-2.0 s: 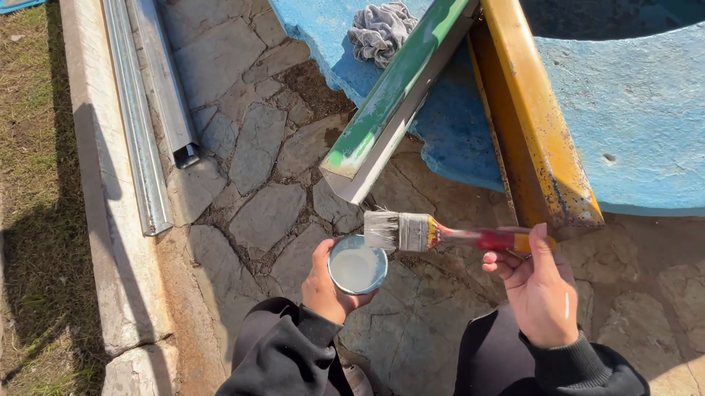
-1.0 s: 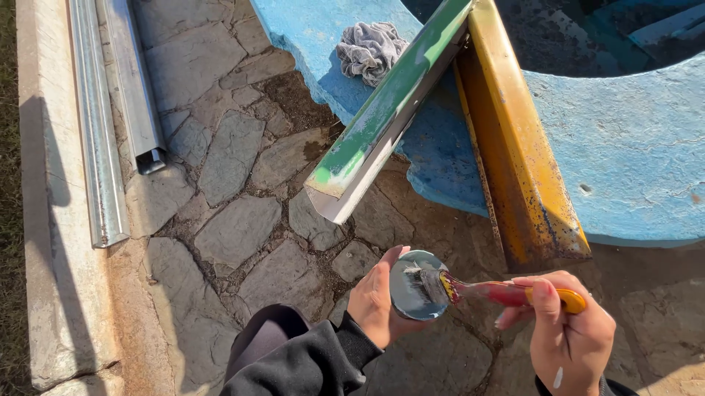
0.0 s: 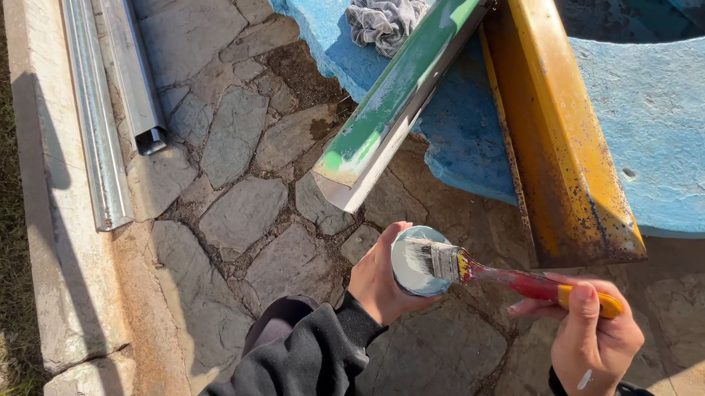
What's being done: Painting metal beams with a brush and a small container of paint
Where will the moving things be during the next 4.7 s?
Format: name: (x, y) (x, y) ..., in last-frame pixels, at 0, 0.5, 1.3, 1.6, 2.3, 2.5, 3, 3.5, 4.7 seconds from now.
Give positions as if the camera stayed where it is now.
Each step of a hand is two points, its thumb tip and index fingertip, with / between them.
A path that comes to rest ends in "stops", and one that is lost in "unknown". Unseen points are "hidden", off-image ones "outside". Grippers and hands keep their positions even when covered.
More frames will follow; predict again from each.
paintbrush with red and yellow handle: (496, 275) (493, 277) (443, 320) (393, 295) (413, 291) (418, 290) (462, 279) (470, 285) (424, 257)
small round paint cup: (422, 262) (415, 254) (423, 249) (405, 240) (405, 242) (399, 236) (406, 242) (405, 240) (427, 259)
left hand: (437, 295)/(405, 226) (434, 286)/(396, 217) (438, 283)/(397, 218) (422, 275)/(381, 211) (425, 276)/(379, 208) (415, 271)/(376, 204) (415, 278)/(391, 210) (412, 277)/(387, 209) (431, 290)/(418, 219)
right hand: (585, 285)/(552, 286) (565, 299)/(554, 290) (498, 313)/(483, 314) (441, 341)/(440, 346) (398, 304)/(399, 308) (420, 303)/(428, 313) (492, 329)/(513, 316) (511, 337)/(522, 316) (487, 298)/(470, 276)

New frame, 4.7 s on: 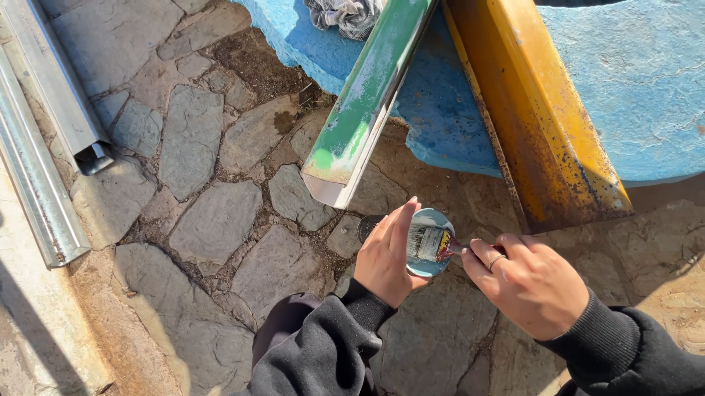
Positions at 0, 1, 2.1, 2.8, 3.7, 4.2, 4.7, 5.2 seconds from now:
paintbrush with red and yellow handle: (454, 249) (490, 268) (499, 272) (490, 256) (484, 260) (490, 262) (491, 255) (477, 159)
small round paint cup: (424, 242) (420, 235) (424, 232) (412, 228) (407, 227) (407, 229) (410, 228) (403, 233)
left hand: (430, 271)/(411, 204) (427, 268)/(395, 199) (437, 264)/(400, 196) (428, 256)/(379, 200) (424, 260)/(377, 192) (425, 261)/(378, 196) (426, 258)/(381, 199) (419, 266)/(378, 201)
right hand: (487, 270)/(468, 252) (504, 290)/(506, 265) (517, 278)/(506, 288) (510, 279)/(503, 266) (506, 282)/(504, 257) (508, 286)/(506, 262) (511, 283)/(513, 261) (485, 201)/(479, 183)

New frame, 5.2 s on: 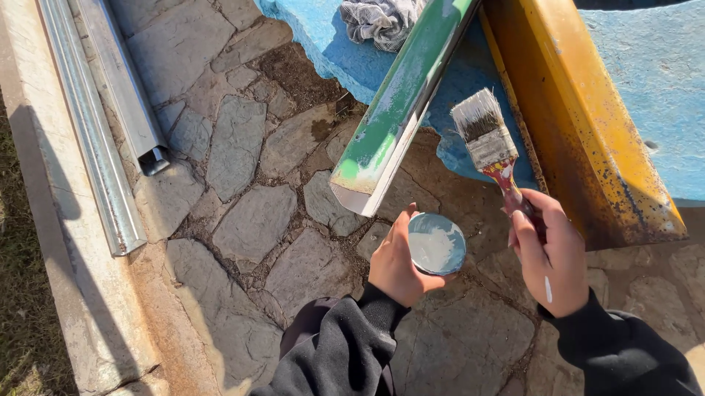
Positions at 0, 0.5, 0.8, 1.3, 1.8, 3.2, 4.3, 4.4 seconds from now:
paintbrush with red and yellow handle: (503, 176) (475, 41) (446, 117) (453, 59) (397, 225) (514, 301) (179, 276) (114, 258)
small round paint cup: (434, 244) (427, 249) (417, 255) (420, 262) hidden (396, 275) outside (209, 378)
left hand: (449, 280)/(409, 211) (445, 285)/(404, 215) (431, 287)/(396, 217) (426, 296)/(400, 225) (415, 290)/(395, 238) (411, 306)/(374, 271) outside outside
right hand: (521, 216)/(515, 197) (481, 70)/(481, 66) (467, 138)/(458, 131) (454, 86)/(456, 73) (422, 243)/(413, 220) (553, 353)/(533, 313) (212, 300)/(201, 293) (150, 287)/(139, 278)

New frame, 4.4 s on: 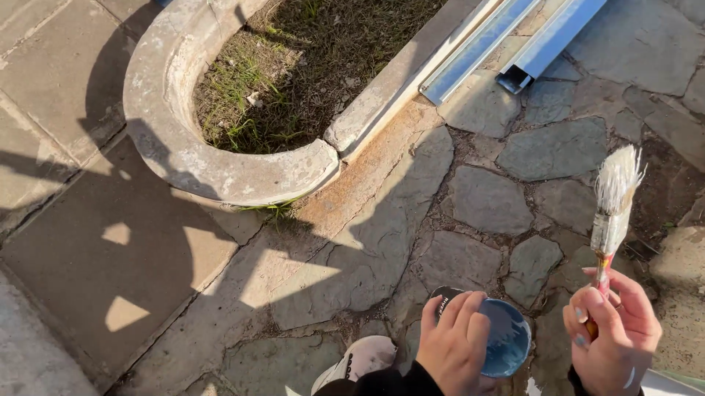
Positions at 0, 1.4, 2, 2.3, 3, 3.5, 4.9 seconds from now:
small round paint cup: (496, 337) outside hidden hidden hidden hidden outside
left hand: (483, 378)/(477, 331) outside/(280, 376) unknown

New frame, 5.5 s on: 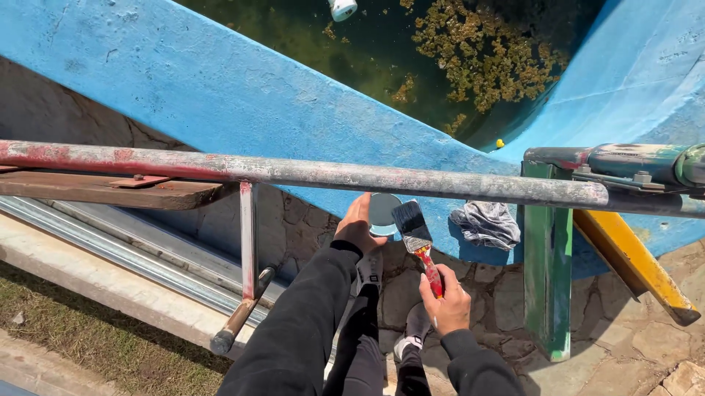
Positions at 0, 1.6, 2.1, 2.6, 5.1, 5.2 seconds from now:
paintbrush with red and yellow handle: (421, 249) (389, 219) stops
left hand: (386, 238)/(368, 192) outside unknown
right hand: (424, 280)/(435, 270) (534, 364)/(526, 365) outside outside outside outside

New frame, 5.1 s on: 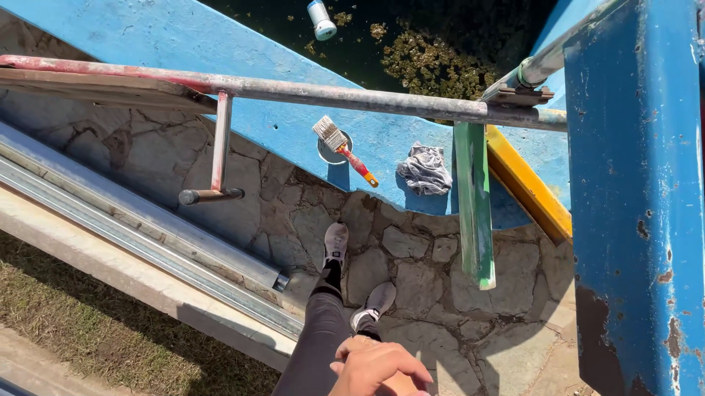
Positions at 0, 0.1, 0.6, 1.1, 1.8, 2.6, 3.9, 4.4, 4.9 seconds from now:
paintbrush with red and yellow handle: (346, 152) (346, 152) (342, 149) (368, 171) (389, 211) outside outside outside outside
small round paint cup: (335, 147) (335, 147) (335, 147) (334, 150) (342, 175) (444, 395) outside outside outside
left hand: (422, 387)/(429, 377) (404, 342)/(405, 337) (329, 217)/(317, 210) (341, 177)/(314, 137) (345, 209)/(336, 159) outside/(411, 305) outside outside outside
right hand: (344, 345)/(351, 343) (362, 305)/(366, 308) (360, 182)/(372, 168) (378, 202)/(380, 211) (396, 240)/(394, 236) outside outside unknown

